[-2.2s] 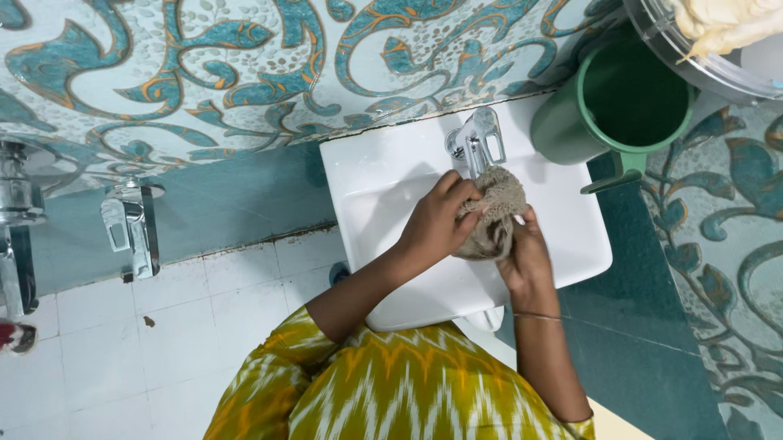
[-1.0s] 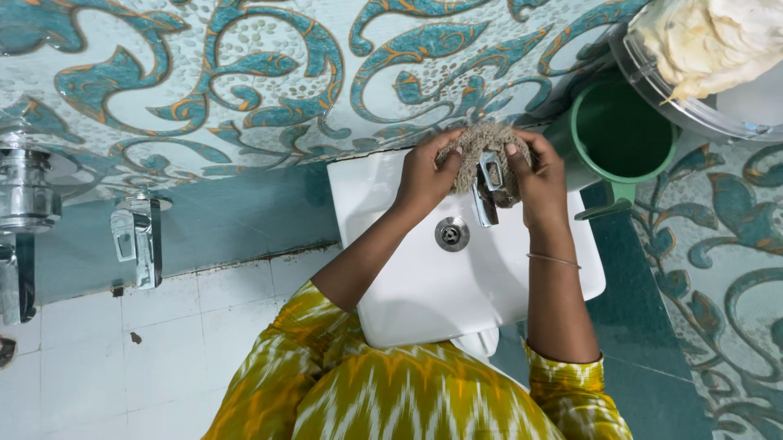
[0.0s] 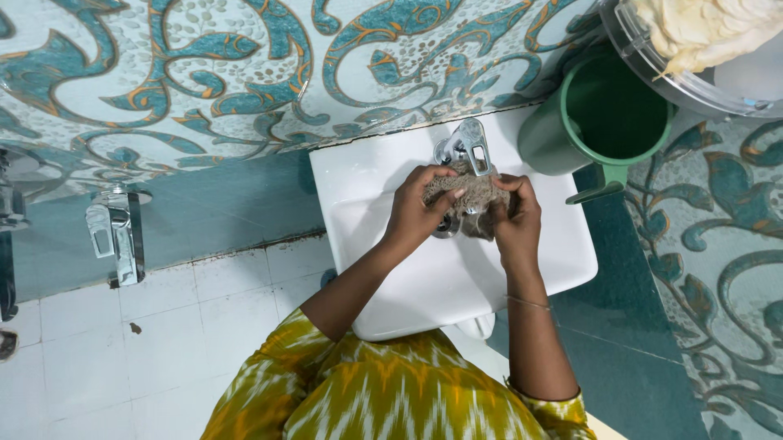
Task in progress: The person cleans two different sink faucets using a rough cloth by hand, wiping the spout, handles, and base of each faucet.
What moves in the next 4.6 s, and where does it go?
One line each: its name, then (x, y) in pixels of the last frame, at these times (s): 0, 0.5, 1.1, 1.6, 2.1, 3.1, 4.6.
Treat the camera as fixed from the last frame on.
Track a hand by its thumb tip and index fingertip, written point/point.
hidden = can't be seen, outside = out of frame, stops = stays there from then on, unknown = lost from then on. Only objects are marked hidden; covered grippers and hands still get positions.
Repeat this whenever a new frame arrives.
rough beige woven cloth: (471, 193) (460, 178) (480, 220) (474, 153) (466, 156) (341, 280) (124, 219)
left hand: (457, 193)/(451, 175) (451, 175)/(448, 156) (468, 220)/(465, 201) (453, 163)/(454, 135) (449, 174)/(446, 155) (334, 281)/(321, 261) (120, 216)/(109, 208)
right hand: (492, 202)/(495, 187) (490, 174)/(492, 163) (496, 232)/(501, 211) (483, 176)/(480, 142) (490, 178)/(472, 151) (357, 298)/(337, 282) (121, 221)/(96, 214)

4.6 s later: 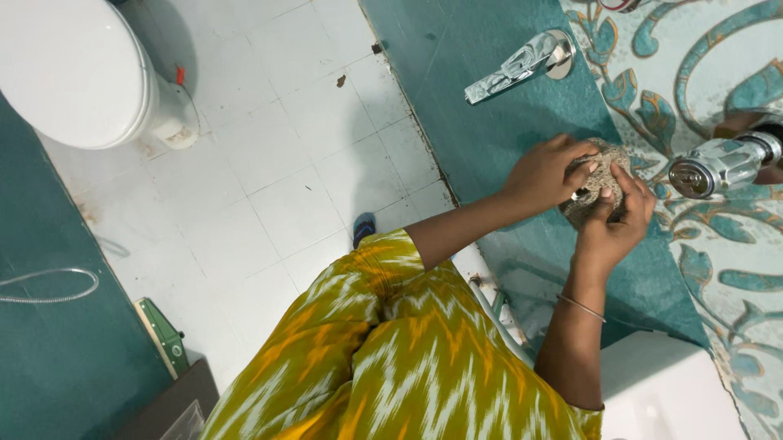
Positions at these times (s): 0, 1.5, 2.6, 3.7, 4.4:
rough beige woven cloth: (597, 181) (612, 182) (597, 315) outside outside
left hand: (591, 168)/(594, 151) (613, 168)/(617, 153) (591, 327)/(600, 314) outside outside
right hand: (605, 189)/(613, 168) (616, 211)/(637, 182) (587, 324)/(612, 317) outside outside

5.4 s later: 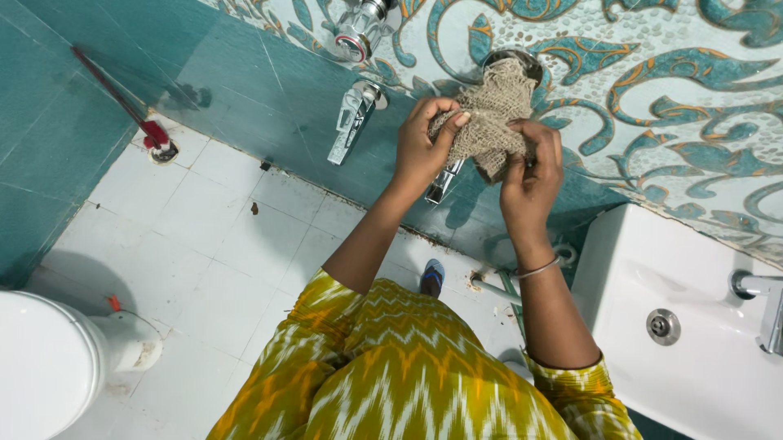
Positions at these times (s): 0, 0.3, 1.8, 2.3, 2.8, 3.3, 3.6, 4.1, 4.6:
rough beige woven cloth: (493, 120) (423, 187) (375, 25) (340, 49) (329, 39) (342, 101) (335, 104) (328, 156) (334, 165)
left hand: (464, 116)/(454, 110) (406, 167)/(405, 166) (353, 5)/outside (317, 55)/(312, 40) (292, 29)/(294, 21) (330, 99)/(330, 84) (322, 104)/(324, 95) (318, 157)/(318, 144) (324, 164)/(325, 156)
right hand: (517, 152)/(516, 129) (446, 193)/(443, 175) (396, 68)/(406, 56) (358, 94)/(349, 63) (367, 92)/(359, 55) (351, 115)/(358, 99) (349, 129)/(348, 110) (336, 173)/(341, 157) (344, 176)/(351, 170)

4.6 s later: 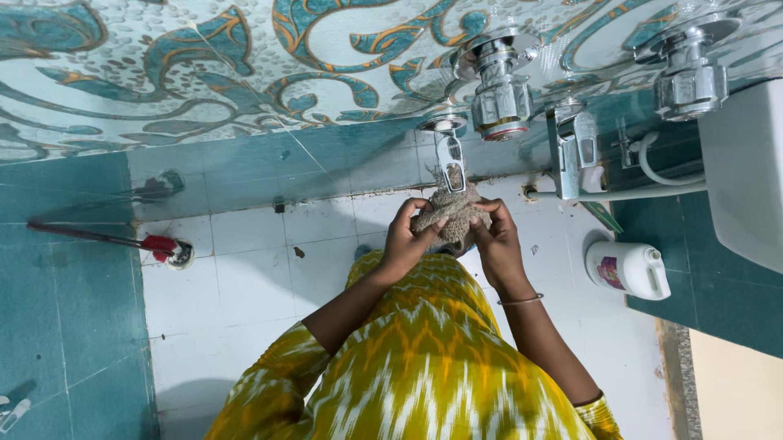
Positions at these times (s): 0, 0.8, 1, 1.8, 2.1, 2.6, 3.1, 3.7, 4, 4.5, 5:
rough beige woven cloth: (453, 215) (461, 237) (474, 156) (444, 141) (442, 136) (443, 135) (444, 133) (444, 132) (442, 133) (450, 130) (471, 150)
left hand: (443, 220)/(434, 209) (446, 245)/(432, 228) (455, 147)/(436, 123) (425, 142)/(419, 138) (421, 154)/(422, 150) (422, 142)/(419, 137) (428, 142)/(420, 137) (419, 152)/(411, 150) (420, 145)/(412, 144) (431, 143)/(423, 135) (435, 159)/(421, 157)
right hand: (472, 221)/(475, 211) (486, 241)/(489, 222) (515, 157)/(530, 141) (464, 157)/(464, 149) (470, 143)/(479, 145) (454, 158)/(454, 155) (464, 151)/(467, 149) (468, 156)/(475, 149) (470, 154)/(474, 147) (465, 150)/(468, 149) (511, 155)/(519, 144)

